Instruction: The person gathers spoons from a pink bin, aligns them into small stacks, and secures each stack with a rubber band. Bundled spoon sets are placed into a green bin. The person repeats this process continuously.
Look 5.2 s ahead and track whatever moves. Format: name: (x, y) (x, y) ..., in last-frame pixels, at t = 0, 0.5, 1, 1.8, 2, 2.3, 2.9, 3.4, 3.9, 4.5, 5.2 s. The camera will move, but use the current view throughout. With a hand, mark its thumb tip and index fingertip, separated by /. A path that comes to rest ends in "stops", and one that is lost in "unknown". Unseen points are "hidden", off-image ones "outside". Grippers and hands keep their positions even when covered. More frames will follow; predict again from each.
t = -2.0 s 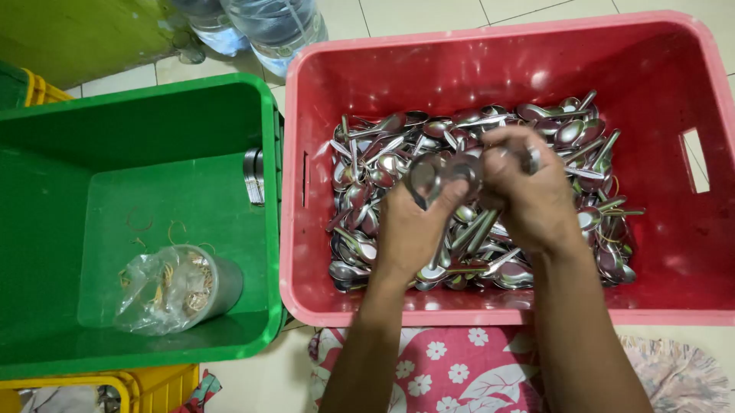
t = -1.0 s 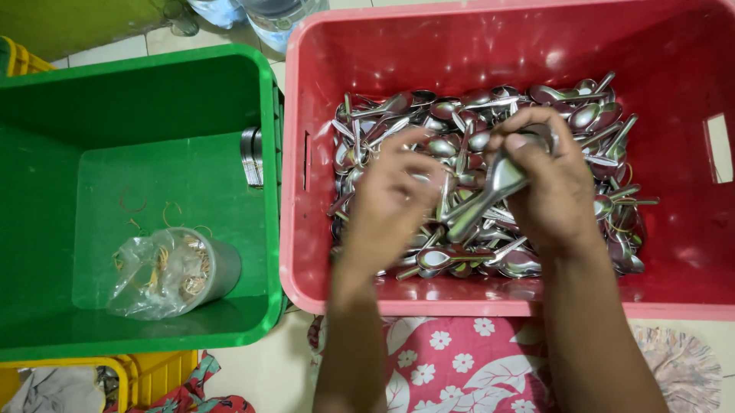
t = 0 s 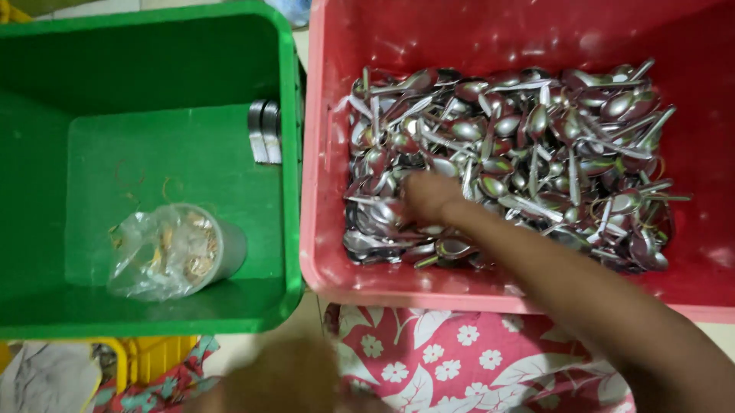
stack of metal spoons: (558, 90) (561, 53) (643, 65) (527, 133) (554, 120) (567, 118) (532, 124) (581, 108) (570, 98) (646, 87) (644, 101)
left hand: (357, 371)/(355, 364) (377, 194)/(375, 184) (370, 190)/(366, 193) (424, 148)/(424, 143) (401, 190)/(413, 180) (398, 188)/(404, 186) (493, 84)/(495, 128) (413, 161)/(418, 154) (510, 128)/(496, 122) (457, 153)/(443, 136) (435, 162)/(426, 163)
right hand: (405, 212)/(414, 205) (603, 14)/(608, 16) (680, 25)/(681, 27) (513, 117)/(499, 99) (538, 99)/(526, 79) (533, 102)/(535, 84) (489, 157)/(511, 99) (563, 92)/(556, 70) (515, 98)/(552, 84) (709, 29)/(722, 27) (648, 43)/(668, 28)

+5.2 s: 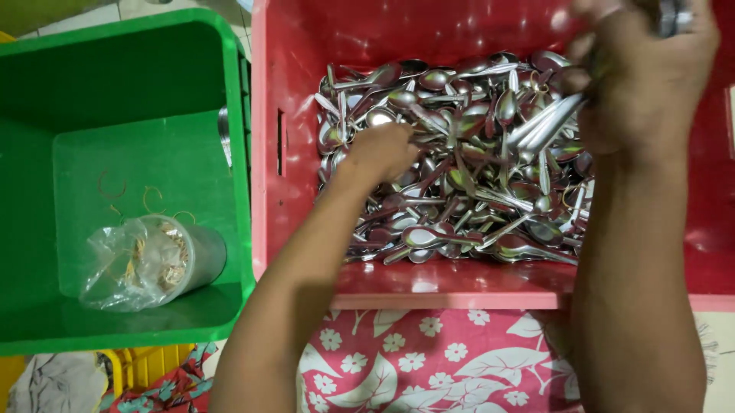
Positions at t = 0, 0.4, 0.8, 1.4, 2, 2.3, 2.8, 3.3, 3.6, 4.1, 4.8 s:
stack of metal spoons: (597, 75) (466, 111) (488, 90) (468, 117) (503, 101) (467, 121) (522, 84) (534, 95) (499, 98) (563, 81) (560, 81)
metal spoon: hidden (411, 110) (438, 75) (452, 123) hidden hidden hidden hidden hidden hidden hidden
left hand: (407, 150)/(401, 151) (416, 126)/(418, 88) (421, 56)/(390, 45) (447, 114)/(430, 102) (406, 73)/(420, 40) (412, 75)/(425, 19) (367, 179)/(391, 158) (392, 168)/(393, 176) (457, 118)/(464, 125) (411, 159)/(417, 148) (414, 171)/(418, 145)
right hand: (596, 10)/outside (440, 136)/(440, 106) (450, 85)/(454, 79) (438, 123)/(445, 105) (473, 85)/(475, 58) (436, 142)/(440, 105) (511, 68)/(514, 11) (502, 65)/(522, 40) (451, 126)/(475, 89) (575, 23)/outside (553, 34)/(554, 0)

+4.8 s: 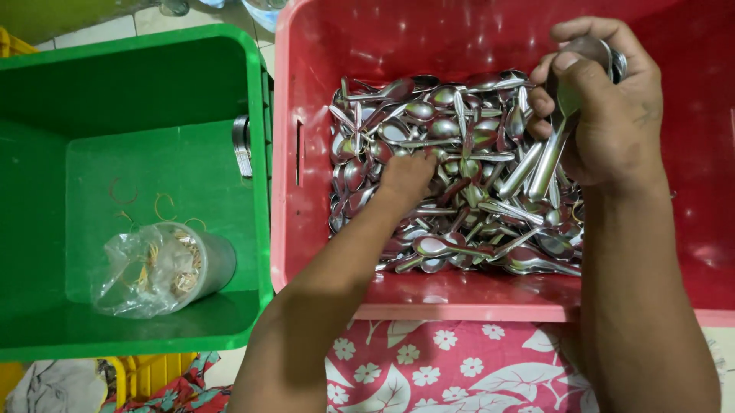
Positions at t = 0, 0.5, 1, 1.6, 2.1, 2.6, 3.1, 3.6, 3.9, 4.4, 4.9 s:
stack of metal spoons: (568, 103) (534, 105) (560, 119) (611, 92) (501, 112) (562, 105) (595, 97) (519, 116) (570, 98) (574, 86) (577, 89)
metal spoon: hidden hidden hidden hidden hidden hidden hidden (448, 71) (503, 71) (542, 76) hidden
metal spoon: hidden hidden hidden hidden hidden hidden hidden hidden hidden (479, 64) (523, 97)
left hand: (419, 184)/(423, 159) (475, 117)/(466, 122) (423, 180)/(442, 163) (426, 158)/(427, 152) (457, 94)/(476, 110) (420, 143)/(409, 150) (415, 169)/(408, 173) (461, 85)/(459, 91) (432, 74)/(459, 49) (475, 92)/(496, 126) (494, 125)/(471, 169)
right hand: (562, 61)/(563, 30) (481, 133)/(515, 90) (569, 78)/(562, 53) (637, 37)/(665, 6) (477, 146)/(491, 91) (540, 84)/(546, 50) (578, 78)/(590, 44) (479, 115)/(493, 104) (543, 70)/(554, 55) (583, 49)/(585, 23) (547, 67)/(577, 33)

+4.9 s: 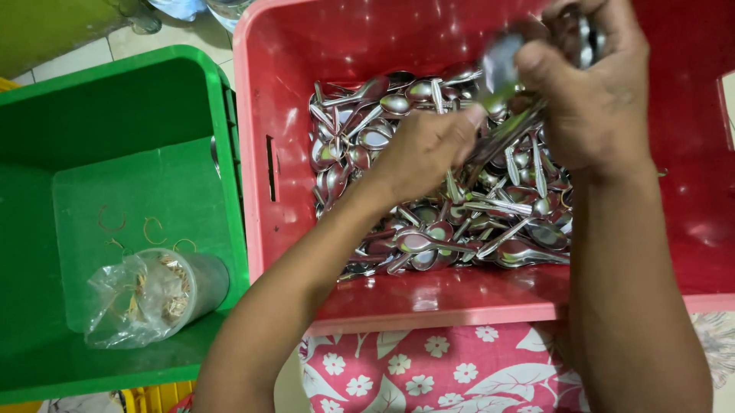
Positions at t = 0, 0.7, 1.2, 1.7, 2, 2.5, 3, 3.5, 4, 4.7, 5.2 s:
stack of metal spoons: (551, 75) (555, 92) (530, 104) (585, 72) (570, 90) (478, 111) (551, 99) (553, 103) (511, 110) (565, 89) (519, 120)
metal spoon: hidden hidden hidden hidden hidden hidden hidden hidden (441, 96) (395, 99) (478, 124)
left hand: (468, 119)/(452, 165) (387, 204)/(390, 194) (462, 101)/(455, 92) (431, 159)/(432, 144) (421, 169)/(415, 173) (443, 93)/(451, 105) (430, 206)/(427, 199) (428, 151)/(421, 151) (458, 112)/(456, 75) (391, 71)/(410, 50) (473, 121)/(462, 84)
right hand: (515, 53)/(548, 12) (559, 38)/(580, 0) (505, 68)/(523, 60) (616, 31)/outside (556, 37)/(579, 12) (463, 130)/(468, 77) (559, 49)/(557, 18) (510, 81)/(527, 46) (460, 115)/(484, 82) (596, 39)/(585, 3) (486, 103)/(488, 74)

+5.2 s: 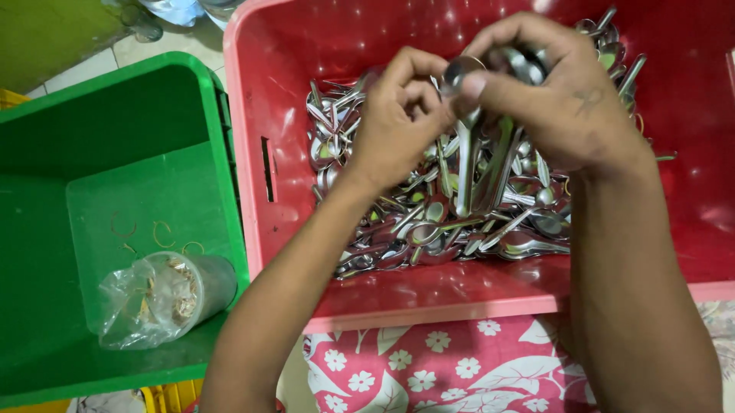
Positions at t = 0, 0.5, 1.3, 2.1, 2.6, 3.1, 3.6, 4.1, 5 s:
stack of metal spoons: (505, 109) (592, 51) (602, 47) (436, 152) (427, 231) (403, 272) (399, 297) (426, 343) (405, 366)
left hand: (460, 112)/(447, 75) (447, 201)/(417, 198) (430, 218)/(413, 219) (319, 197)/(342, 160) (391, 309)/(402, 259) (336, 296)/(382, 268) (394, 294)/(414, 279) (404, 316)/(428, 279) (357, 327)/(411, 320)
right hand: (470, 93)/(471, 63) outside outside (409, 135)/(394, 95) (432, 177)/(443, 163) (456, 216)/(472, 226) (425, 351)/(444, 326) (425, 355)/(439, 324) (398, 393)/(414, 398)

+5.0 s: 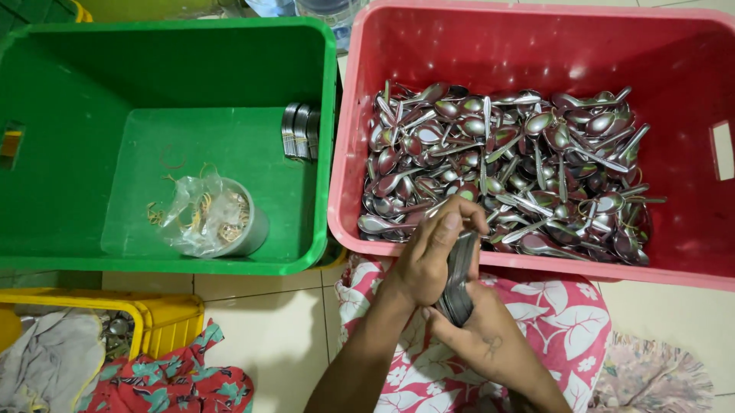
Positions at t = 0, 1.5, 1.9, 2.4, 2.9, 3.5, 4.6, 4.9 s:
stack of metal spoons: (458, 279) (532, 260) (486, 301) (456, 271) (466, 266) stops
left hand: (452, 217)/(484, 228) (293, 220)/(299, 212) (528, 301)/(516, 282) (466, 238)/(455, 259) (473, 231)/(462, 250) (475, 231)/(464, 251) (476, 235)/(471, 261) (477, 236)/(469, 262)
right hand: (433, 319)/(444, 325) (530, 297)/(501, 265) (495, 333)/(497, 284) (652, 240)/(643, 237) (636, 251)/(647, 249) (701, 188)/(693, 179) (642, 182)/(628, 184) (668, 180)/(676, 186)

